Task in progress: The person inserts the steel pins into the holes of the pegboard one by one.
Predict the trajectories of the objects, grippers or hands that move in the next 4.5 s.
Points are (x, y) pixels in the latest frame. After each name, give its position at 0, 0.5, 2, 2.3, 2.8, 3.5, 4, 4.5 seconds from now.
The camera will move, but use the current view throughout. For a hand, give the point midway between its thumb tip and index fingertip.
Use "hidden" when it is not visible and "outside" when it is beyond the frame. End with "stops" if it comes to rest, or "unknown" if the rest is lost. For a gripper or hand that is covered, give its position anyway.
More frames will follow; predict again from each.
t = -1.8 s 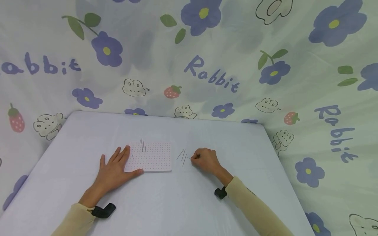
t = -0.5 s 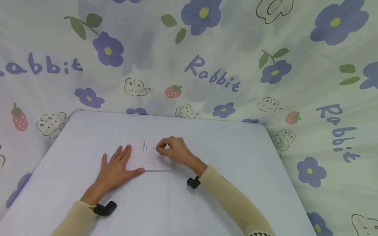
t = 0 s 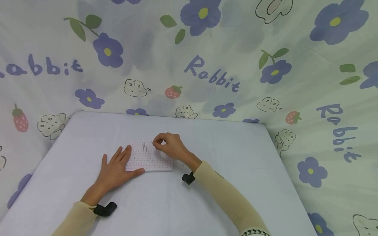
right hand: (146, 145) (145, 141) (140, 144) (141, 144) (157, 139) (178, 154) (180, 158) (181, 161)

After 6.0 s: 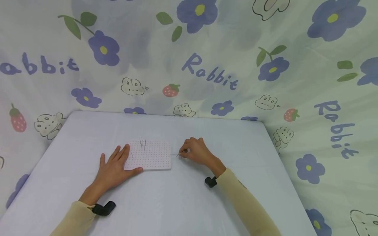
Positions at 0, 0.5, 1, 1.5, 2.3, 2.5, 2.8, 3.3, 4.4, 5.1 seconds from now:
thin steel pin: (176, 154) (158, 145) (155, 146) (149, 150) stops
right hand: (173, 156) (155, 148) (149, 147) (142, 150) (142, 152) (143, 152) (143, 152) (151, 145) (177, 151) (178, 153)

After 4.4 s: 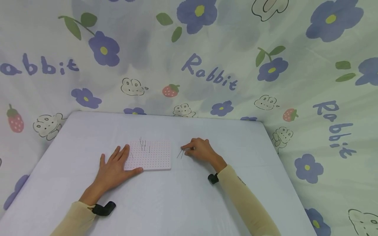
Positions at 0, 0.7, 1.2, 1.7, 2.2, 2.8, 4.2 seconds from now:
thin steel pin: (182, 155) (182, 155) (183, 156) (182, 156) (181, 156) (180, 156) (160, 143)
right hand: (177, 152) (178, 153) (178, 155) (179, 155) (179, 155) (178, 155) (154, 145)

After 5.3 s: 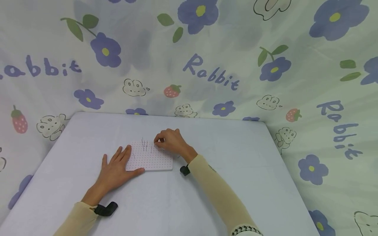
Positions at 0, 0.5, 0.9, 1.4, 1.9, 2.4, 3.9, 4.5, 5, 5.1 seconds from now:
thin steel pin: (181, 155) (181, 155) (181, 155) (181, 155) (181, 155) (181, 155) (180, 156) (172, 152) (156, 151) (155, 151)
right hand: (148, 145) (148, 145) (149, 145) (162, 142) (173, 148) (176, 153) (178, 158) (169, 155) (152, 153) (151, 153)

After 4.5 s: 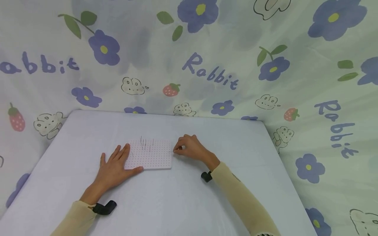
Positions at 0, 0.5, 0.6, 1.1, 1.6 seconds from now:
thin steel pin: (171, 151) (155, 150) (154, 150) (150, 154) hidden
right hand: (167, 154) (151, 152) (149, 152) (143, 154) unknown

